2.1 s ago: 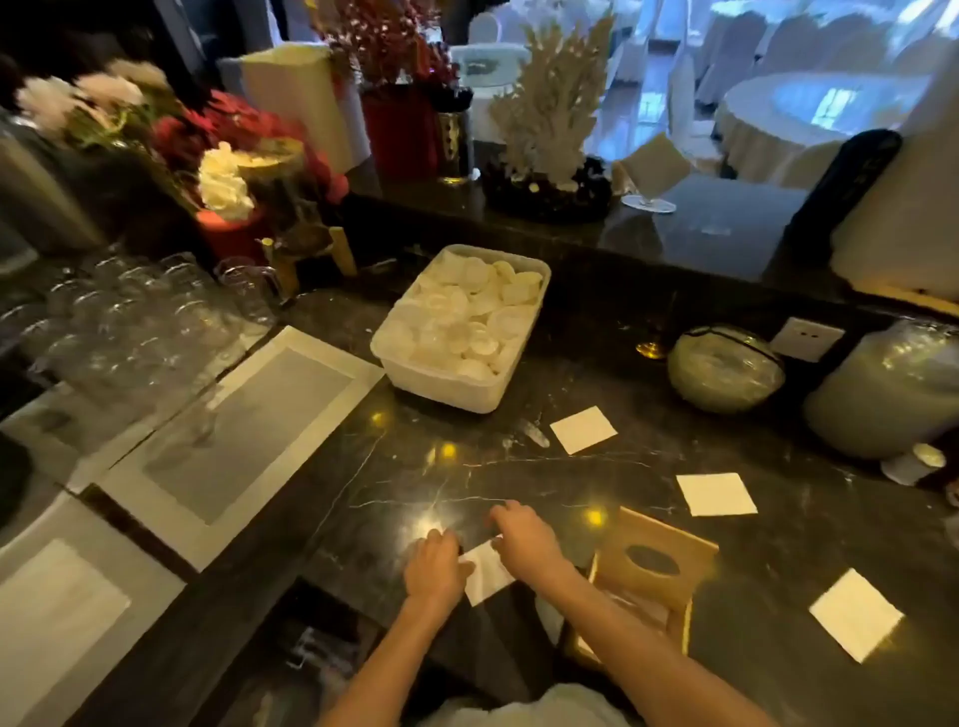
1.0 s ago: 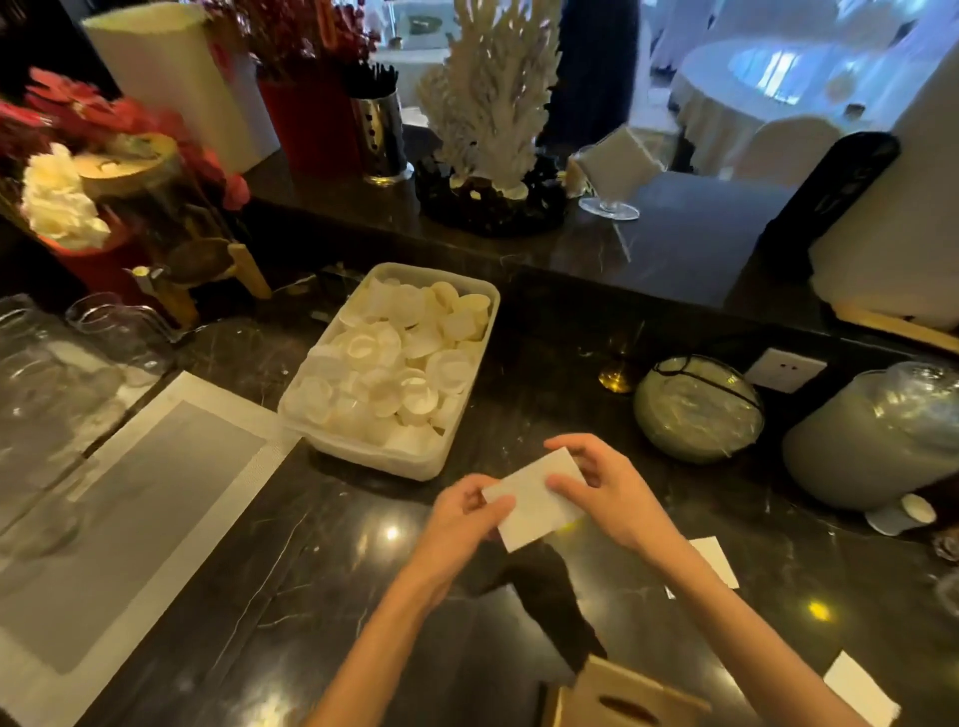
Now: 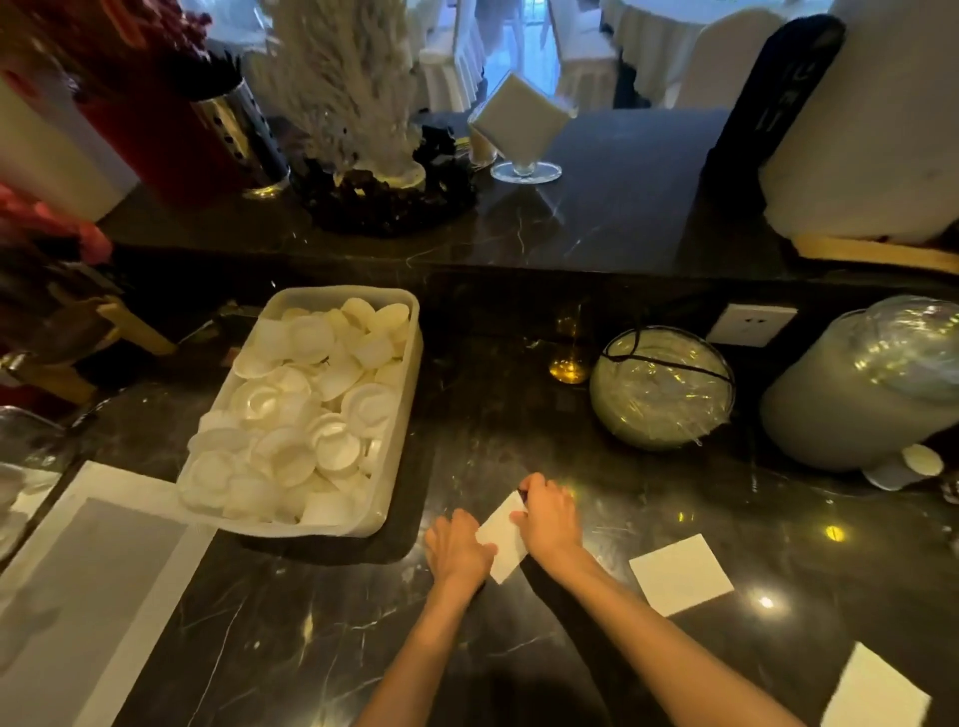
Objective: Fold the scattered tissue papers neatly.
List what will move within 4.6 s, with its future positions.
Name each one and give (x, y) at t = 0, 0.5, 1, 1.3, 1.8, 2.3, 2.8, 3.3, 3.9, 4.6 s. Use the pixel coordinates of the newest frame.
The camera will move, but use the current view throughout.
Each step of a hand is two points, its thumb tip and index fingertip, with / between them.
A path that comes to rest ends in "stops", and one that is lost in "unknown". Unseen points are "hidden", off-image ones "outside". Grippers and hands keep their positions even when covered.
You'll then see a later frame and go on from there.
white folded tissue paper: (503, 537) (659, 559) (682, 577) (677, 595) (783, 661) (888, 709) outside outside outside outside
left hand: (492, 545)/(476, 528) (623, 563)/(628, 545) (667, 565)/(650, 533) (670, 586)/(651, 546) (761, 651)/(766, 639) (851, 692)/(868, 690) outside/(851, 720) outside outside outside
right hand: (514, 509)/(521, 491) (692, 543)/(687, 527) (710, 556)/(709, 538) (713, 573)/(711, 547) (803, 654)/(838, 630) outside/(926, 712) outside outside outside outside

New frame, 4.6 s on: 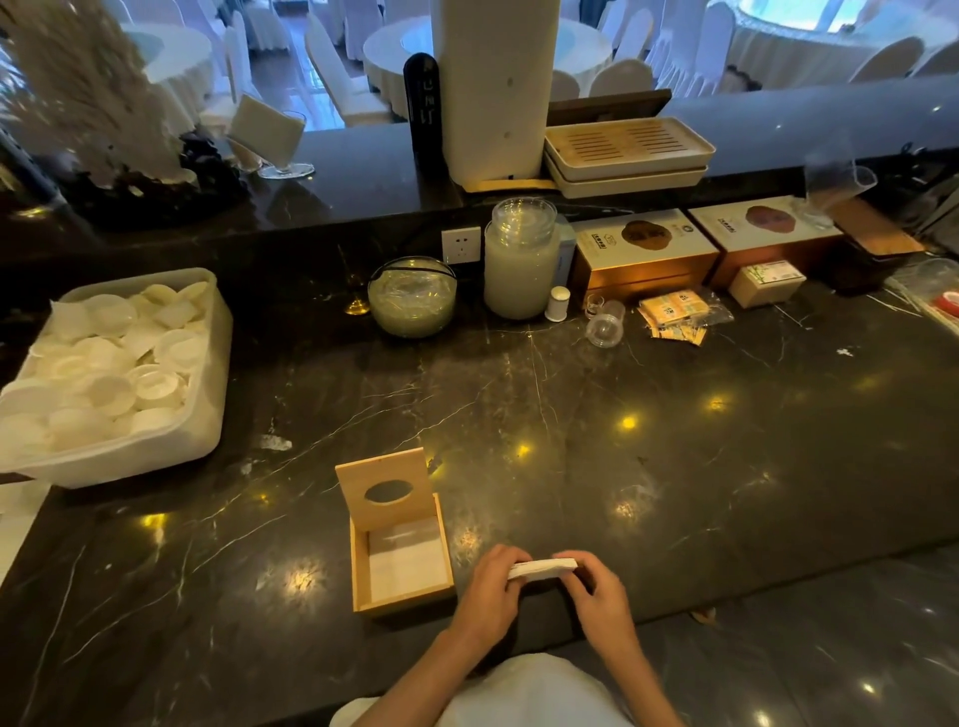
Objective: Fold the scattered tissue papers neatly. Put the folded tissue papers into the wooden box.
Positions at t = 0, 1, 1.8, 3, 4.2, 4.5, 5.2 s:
white folded tissue paper: (542, 570) (436, 543) (410, 519) (385, 574) (401, 564) stops
left hand: (526, 575)/(536, 566) (422, 525)/(430, 511) (358, 554)/(363, 525) stops
right hand: (562, 573)/(552, 559) (435, 537)/(416, 514) (414, 521)/(413, 497) (402, 564)/(393, 547) (355, 622)/(366, 610) (378, 626)/(375, 587) (386, 621)/(385, 594)

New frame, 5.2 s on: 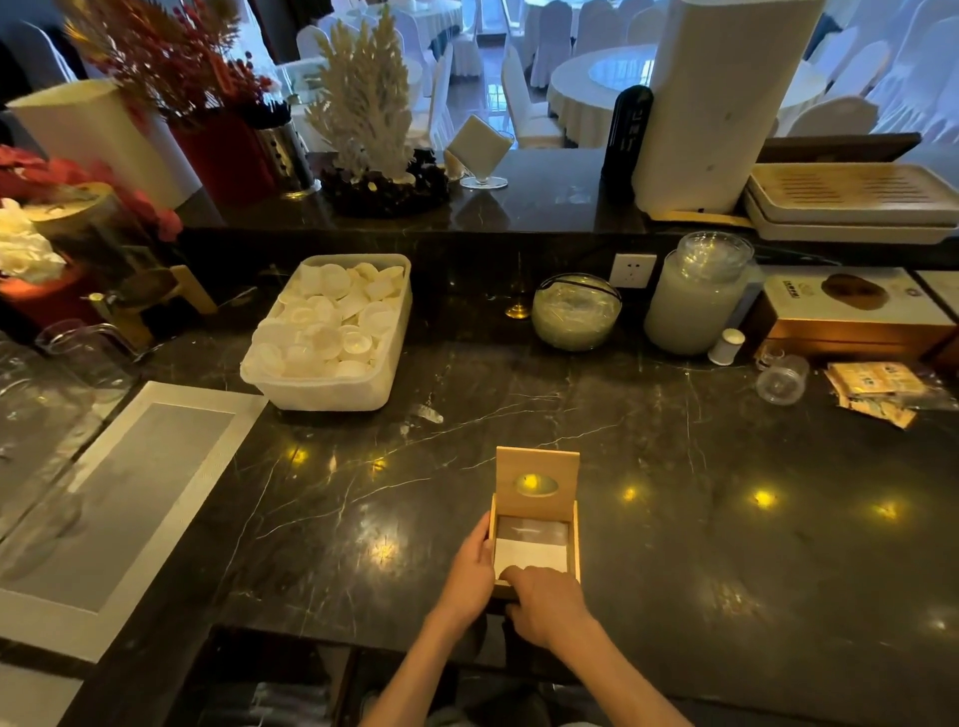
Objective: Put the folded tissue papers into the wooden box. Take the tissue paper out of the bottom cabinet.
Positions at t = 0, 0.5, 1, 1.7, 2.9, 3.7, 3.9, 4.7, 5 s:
thick stack of white tissues: hidden hidden hidden hidden hidden hidden (331, 634) outside outside
left hand: (496, 536)/(510, 510) (497, 537)/(510, 510) (495, 541)/(505, 515) (466, 571)/(452, 539) outside/(285, 720) unknown
right hand: (509, 602)/(509, 578) (512, 611)/(498, 575) (509, 606)/(495, 565) (516, 594)/(550, 517) (328, 688)/(346, 661) unknown

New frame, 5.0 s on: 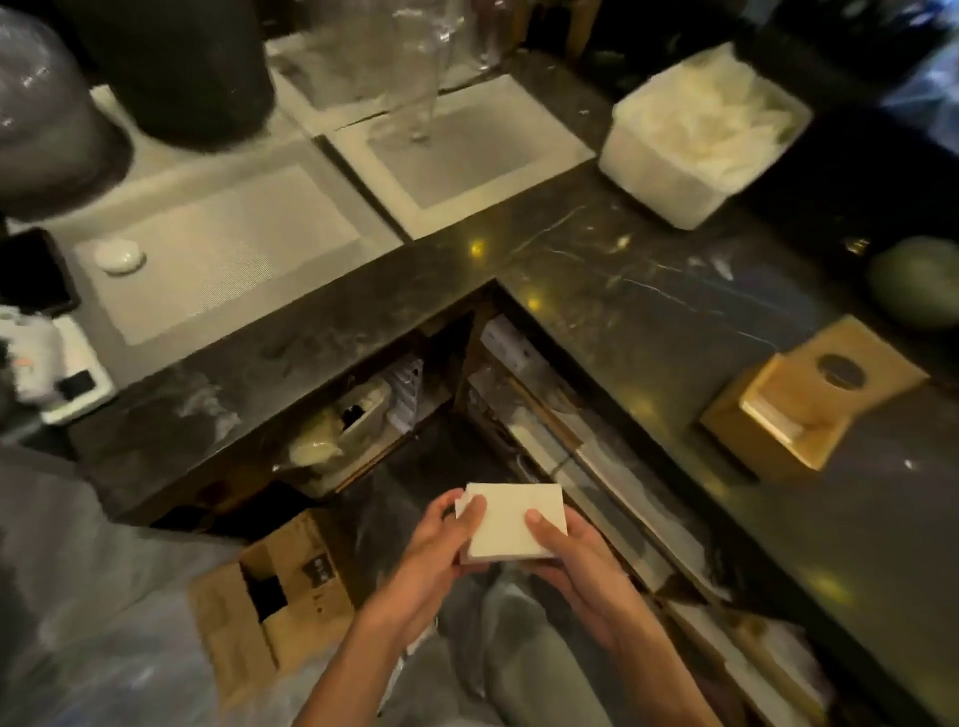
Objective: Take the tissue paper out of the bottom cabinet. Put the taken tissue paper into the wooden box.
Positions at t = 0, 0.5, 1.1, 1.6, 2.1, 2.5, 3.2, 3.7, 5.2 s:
thick stack of white tissues: (512, 522) (767, 584) outside (916, 581) (892, 583) (881, 580) (915, 568) (889, 465) (779, 426)
left hand: (481, 501)/(474, 492) (751, 576)/(721, 534) (931, 577)/outside (886, 585)/(919, 564) (856, 579)/(883, 555) (840, 559)/(865, 547) (911, 532)/(882, 537) (877, 450)/(863, 425) (749, 405)/(761, 375)
right hand: (526, 517)/(527, 504) (788, 596)/(785, 553) (932, 599)/outside (880, 597)/(918, 572) (881, 599)/(895, 562) (879, 596)/(884, 574) (928, 577)/(893, 566) (900, 462)/(853, 430) (791, 417)/(769, 415)

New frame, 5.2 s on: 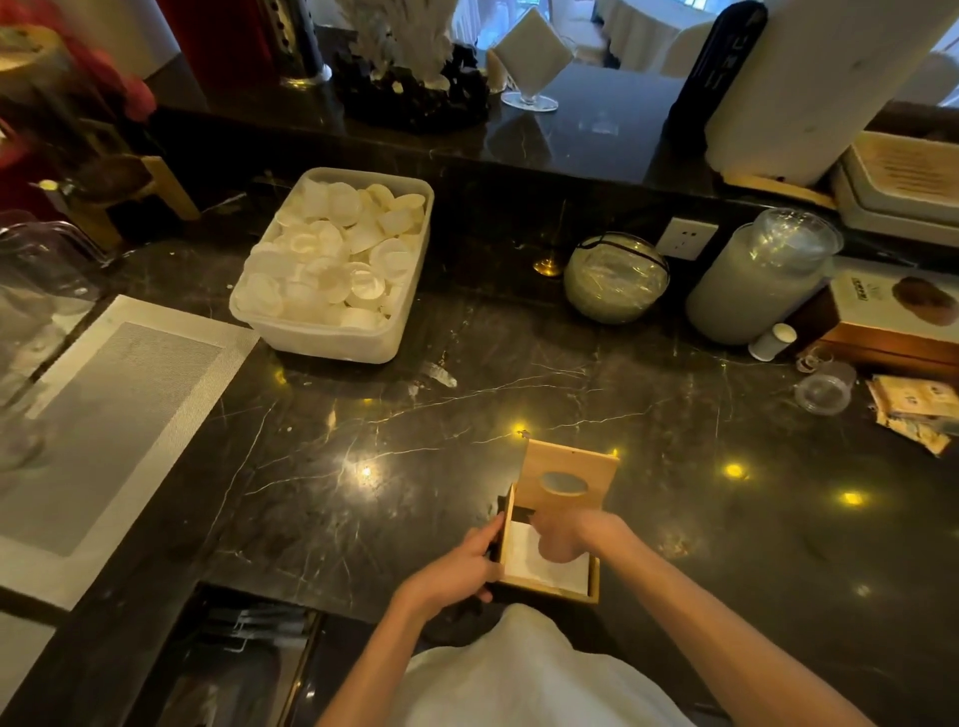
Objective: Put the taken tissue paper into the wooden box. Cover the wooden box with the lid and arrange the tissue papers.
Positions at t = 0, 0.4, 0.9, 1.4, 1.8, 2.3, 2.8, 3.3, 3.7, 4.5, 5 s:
thick stack of white tissues: (545, 559) (544, 558) (545, 558) (544, 554) (549, 556) (548, 558) (545, 556) (547, 541) (547, 541) (547, 541) (527, 460)
wooden tissue box with hinged lid: (556, 528) (554, 528) (553, 526) (555, 524) (555, 525) (556, 526) (551, 525) (556, 525) (557, 502) (537, 465) (525, 465)
left hand: (504, 572)/(507, 509) (502, 573)/(510, 507) (505, 571)/(513, 506) (510, 545)/(524, 487) (527, 544)/(536, 517) (520, 559)/(521, 528) (513, 561)/(517, 530) (519, 493)/(513, 483) (547, 470)/(529, 439) (520, 472)/(521, 441) (520, 472)/(521, 440)
right hand: (550, 542)/(540, 532) (543, 542)/(535, 534) (527, 552)/(531, 526) (575, 539)/(574, 508) (564, 569)/(573, 529) (561, 577)/(568, 530) (559, 577)/(569, 536) (614, 492)/(607, 492) (614, 442)/(575, 454) (560, 481)/(554, 470) (541, 478)/(527, 453)

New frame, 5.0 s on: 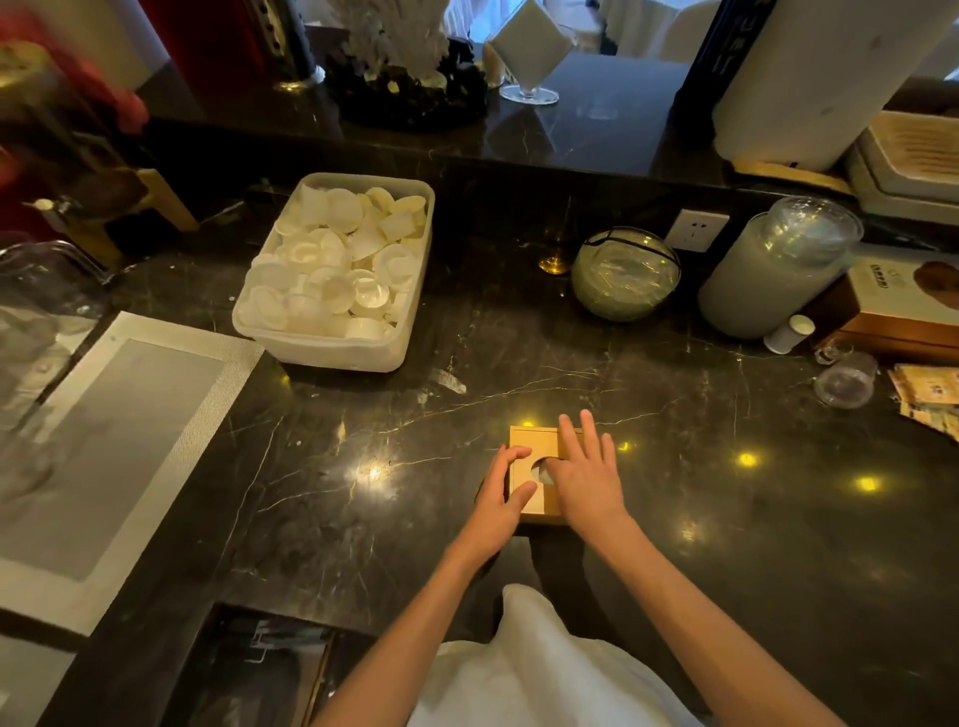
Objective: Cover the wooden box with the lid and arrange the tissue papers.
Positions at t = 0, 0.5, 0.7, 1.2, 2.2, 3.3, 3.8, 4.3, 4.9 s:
thick stack of white tissues: (544, 474) (540, 474) (540, 474) (549, 476) hidden (565, 475) (569, 475) (563, 473) (563, 467)
wooden tissue box with hinged lid: (541, 475) (539, 476) (540, 476) (548, 478) (551, 475) stops
left hand: (536, 482)/(536, 449) (533, 482)/(536, 451) (535, 482)/(536, 449) (535, 483)/(547, 451) (540, 468)/(548, 466) (538, 472)/(545, 477) (545, 474)/(548, 480) (546, 464)/(548, 472) (548, 452)/(553, 461)
right hand: (557, 487)/(542, 461) (557, 487)/(543, 461) (547, 482)/(543, 460) (561, 478)/(560, 476) (546, 467)/(551, 478) (562, 492)/(554, 484) (565, 492)/(558, 483) (557, 466)/(558, 476) (551, 442)/(551, 436)

